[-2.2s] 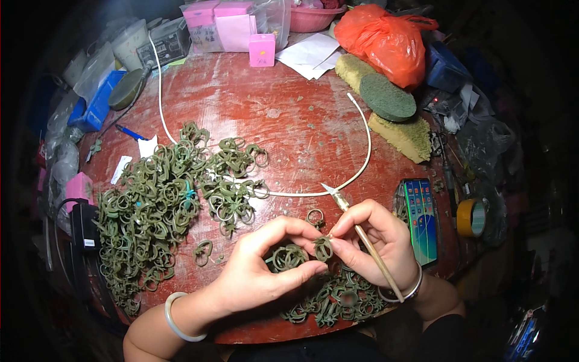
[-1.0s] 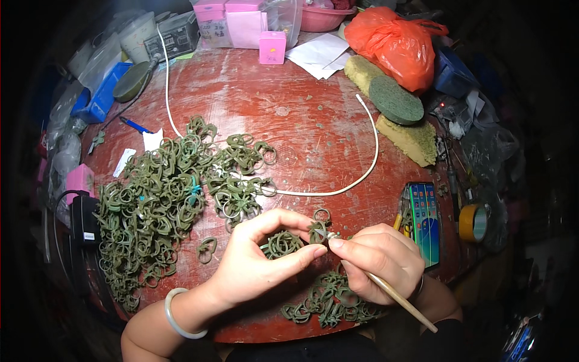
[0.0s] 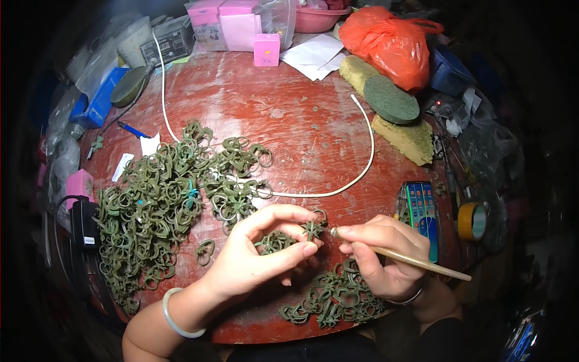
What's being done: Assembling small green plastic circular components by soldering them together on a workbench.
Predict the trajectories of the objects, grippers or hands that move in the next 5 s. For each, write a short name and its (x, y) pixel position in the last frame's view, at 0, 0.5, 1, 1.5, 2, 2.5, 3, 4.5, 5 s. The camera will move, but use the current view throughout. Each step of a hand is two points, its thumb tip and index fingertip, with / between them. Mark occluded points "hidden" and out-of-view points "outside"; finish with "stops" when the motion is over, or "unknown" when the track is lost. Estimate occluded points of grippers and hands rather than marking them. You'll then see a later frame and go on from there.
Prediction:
craft knife with wooden handle: (396, 256) (403, 216) (417, 221) (340, 247) (344, 249) (375, 247) (371, 275) (368, 251) (338, 255)
bunch of green plastic rings: (274, 244) (276, 245) (263, 224) hidden hidden hidden hidden hidden hidden
green plastic ring with star ornament: (312, 231) (313, 234) (287, 211) hidden hidden hidden hidden hidden hidden
green plastic ring with star ornament: (318, 217) (318, 217) (318, 217) (316, 228) (317, 242) (307, 230) (309, 233) (275, 239) (283, 246)
green plastic ring with star ornament: hidden (352, 243) (352, 243) (352, 243) (352, 243) (352, 243) hidden (354, 243) (321, 244)
left hand: (310, 251)/(309, 218) (308, 254)/(310, 221) (286, 229)/(284, 200) (259, 213)/(270, 184) (306, 250)/(315, 228) (298, 247)/(307, 219) (304, 253)/(309, 218) (304, 239)/(308, 235) (308, 246)/(318, 239)
right hand: (352, 245)/(346, 231) (364, 225)/(351, 213) (373, 221)/(364, 211) (332, 245)/(323, 227) (334, 253)/(330, 247) (354, 240)/(347, 213) (338, 253)/(331, 237) (353, 242)/(360, 230) (334, 269)/(332, 261)

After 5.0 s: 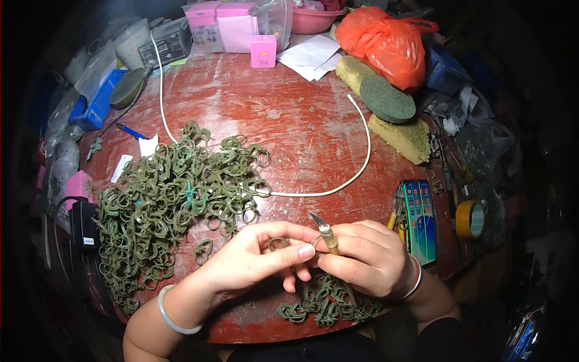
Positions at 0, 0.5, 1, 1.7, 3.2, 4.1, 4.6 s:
craft knife with wooden handle: (335, 253) (377, 244) (366, 280) (384, 264) (425, 219) (391, 222) (398, 226)
green plastic ring with star ornament: (280, 245) (271, 235) (272, 237) (274, 238) (271, 233) (270, 228) (272, 233)
green plastic ring with star ornament: (318, 243) (307, 230) (309, 233) (309, 232) hidden hidden hidden
left hand: (305, 244)/(315, 238) (301, 245)/(305, 220) (306, 252)/(306, 223) (306, 251)/(308, 224) (296, 239)/(295, 238) (291, 230)/(292, 231) unknown
right hand: (331, 268)/(329, 259) (358, 239)/(350, 220) (328, 256)/(326, 242) (332, 259)/(332, 235) (398, 196)/(415, 194) (387, 210)/(391, 203) (383, 222)/(393, 209)

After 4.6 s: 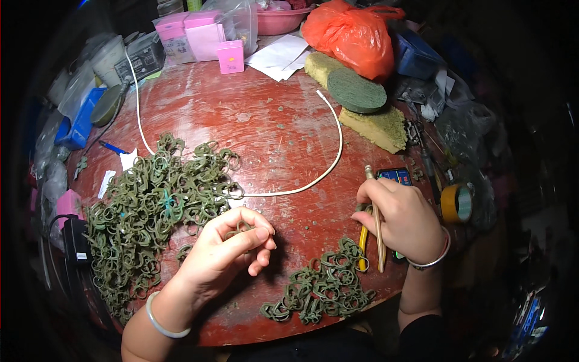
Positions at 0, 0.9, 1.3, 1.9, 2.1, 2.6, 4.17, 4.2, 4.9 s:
craft knife with wooden handle: (375, 217) (370, 228) (357, 271) (349, 276) (350, 275) (350, 275) (353, 276) (356, 275) (372, 249)
green plastic ring with star ornament: (246, 235) (249, 244) (246, 241) (247, 243) stops
green plastic ring with star ornament: (361, 208) (285, 237) (280, 233) (284, 235) (284, 236) (285, 237) (287, 241) (288, 242) (285, 238)
right hand: (360, 215)/(368, 201) (364, 235)/(328, 219) (318, 255)/(305, 240) (309, 256)/(299, 239) (308, 257)/(300, 239) (307, 257)/(300, 240) (307, 261)/(302, 240) (307, 260)/(302, 240) (322, 247)/(317, 230)

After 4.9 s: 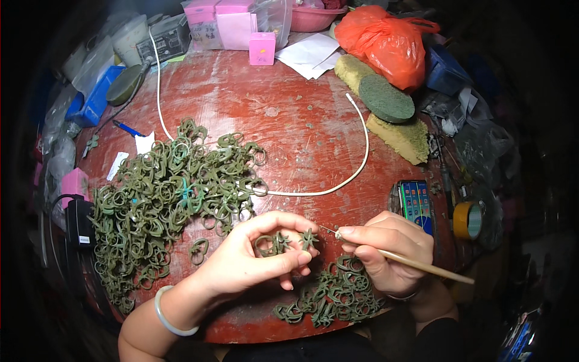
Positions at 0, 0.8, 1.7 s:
craft knife with wooden handle: (398, 258) (369, 264) (369, 250)
green plastic ring with star ornament: (308, 239) (280, 237) (291, 247)
green plastic ring with star ornament: hidden (350, 266) (317, 250)
left hand: (307, 258)/(312, 235) (294, 246)/(297, 235) (311, 268)/(316, 237)
right hand: (350, 252)/(346, 235) (356, 277)/(357, 258) (341, 256)/(337, 230)

